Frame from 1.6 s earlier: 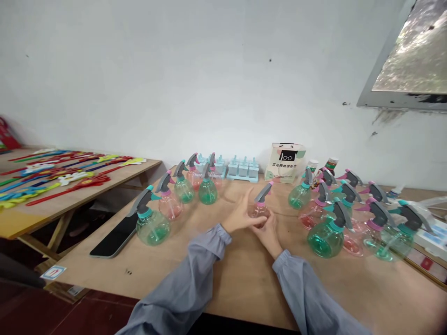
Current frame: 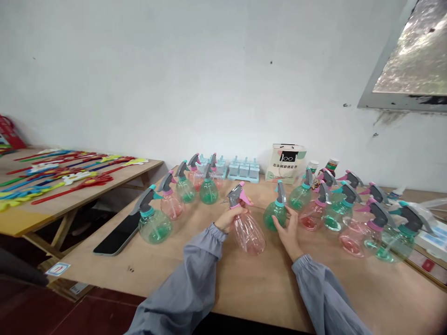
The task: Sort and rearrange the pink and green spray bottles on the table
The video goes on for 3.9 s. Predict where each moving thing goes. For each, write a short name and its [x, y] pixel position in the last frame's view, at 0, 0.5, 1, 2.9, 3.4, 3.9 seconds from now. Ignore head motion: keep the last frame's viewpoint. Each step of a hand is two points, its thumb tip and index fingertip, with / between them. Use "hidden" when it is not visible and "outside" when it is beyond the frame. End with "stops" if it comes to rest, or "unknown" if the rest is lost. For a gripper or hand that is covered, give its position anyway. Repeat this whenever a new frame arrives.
pink spray bottle: [247, 226] [247, 226] [232, 213] [201, 206] stops
green spray bottle: [277, 212] [275, 211] [275, 211] [247, 248] [251, 249] hidden
left hand: [249, 211]/[251, 202] [248, 210]/[249, 203] [239, 199]/[235, 197] [251, 216]/[258, 210] [257, 218]/[261, 214] unknown
right hand: [274, 216]/[284, 207] [273, 215]/[283, 206] [273, 215]/[282, 205] [326, 217]/[335, 213] [313, 211]/[328, 208] [308, 210]/[323, 208]

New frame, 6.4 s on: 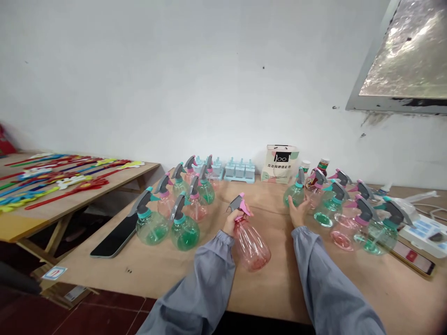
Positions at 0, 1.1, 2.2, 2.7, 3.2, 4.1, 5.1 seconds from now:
pink spray bottle: [250, 241] [249, 243] [230, 184] [232, 183] [232, 176] stops
green spray bottle: hidden [287, 207] [279, 211] [272, 215] [257, 223] [249, 232] [245, 226]
pink spray bottle: [346, 231] [346, 231] [346, 231] [346, 231] [346, 231] [350, 227] [302, 223]
left hand: [245, 213]/[250, 211] [252, 215]/[254, 214] [238, 184]/[227, 178] [238, 182]/[232, 173] [262, 215]/[253, 199] [248, 210]/[248, 204] [243, 206]/[241, 201]

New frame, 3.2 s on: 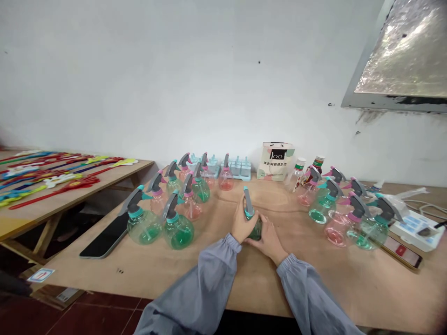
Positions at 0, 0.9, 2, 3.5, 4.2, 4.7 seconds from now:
green spray bottle: [252, 221] [243, 230] [239, 224] [226, 190] stops
pink spray bottle: [342, 227] [343, 224] [297, 220] [244, 221] [243, 225] [248, 230]
left hand: [257, 213]/[249, 197] [242, 209]/[242, 202] [237, 204]/[236, 199] [253, 209]/[245, 197] [251, 208]/[246, 204] [250, 208]/[247, 204]
right hand: [245, 238]/[255, 214] [331, 218]/[362, 221] [288, 216]/[306, 211] [258, 225]/[272, 211] [316, 209]/[343, 212] [314, 210]/[340, 210]

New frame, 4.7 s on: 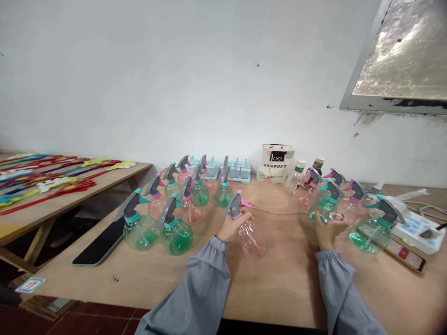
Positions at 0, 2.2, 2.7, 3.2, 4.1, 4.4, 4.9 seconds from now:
pink spray bottle: [249, 234] [221, 213] stops
green spray bottle: [323, 207] [264, 230] [255, 245] [253, 269] [252, 265] [252, 262] [253, 260]
pink spray bottle: [307, 193] [307, 193] [302, 204] [298, 214] [292, 219] [290, 221] [289, 223]
left hand: [251, 211]/[248, 207] [269, 220]/[252, 200] [253, 214]/[254, 204] [263, 222]/[267, 224] [254, 216]/[255, 222] [253, 215]/[254, 223] [248, 213]/[252, 220]
right hand: [315, 212]/[341, 212] [257, 244]/[268, 224] unknown

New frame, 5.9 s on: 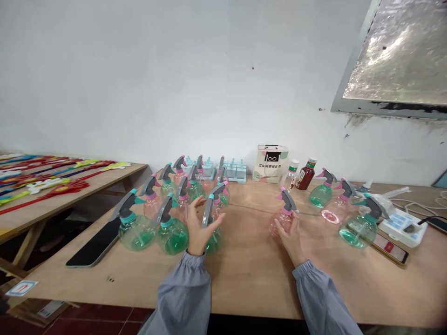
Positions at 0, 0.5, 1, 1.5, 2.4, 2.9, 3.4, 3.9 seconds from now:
pink spray bottle: [282, 221] [269, 225] [259, 230] [256, 249] [257, 244] [253, 247] [251, 223] [248, 188]
green spray bottle: [360, 228] [360, 228] [360, 228] [351, 229] [339, 232] [326, 229] [311, 225] [302, 226]
left hand: [221, 212]/[202, 197] [275, 236]/[262, 208] [259, 211]/[258, 203] [252, 219]/[255, 214] [253, 217]/[254, 212] [251, 214]/[253, 216] [265, 225]/[253, 204] [253, 188]/[244, 181]
right hand: [277, 220]/[287, 212] [265, 230]/[273, 217] [302, 226]/[318, 214] unknown

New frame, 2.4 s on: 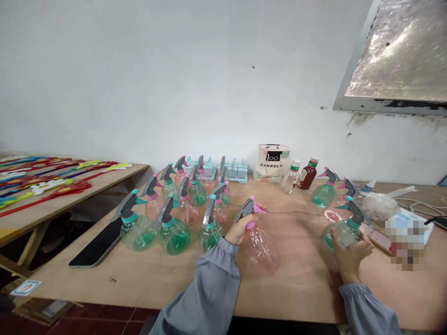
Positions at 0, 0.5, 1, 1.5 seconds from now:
pink spray bottle: [260, 245] [256, 248] [252, 224] [249, 188]
green spray bottle: [344, 233] [331, 230] [315, 226] [306, 226]
left hand: [256, 217]/[257, 212] [254, 215]/[255, 216] [267, 226]/[256, 204] [255, 188]/[246, 181]
right hand: [330, 229]/[358, 228] [320, 229]/[346, 225] [309, 229]/[324, 220] [302, 231]/[315, 221]

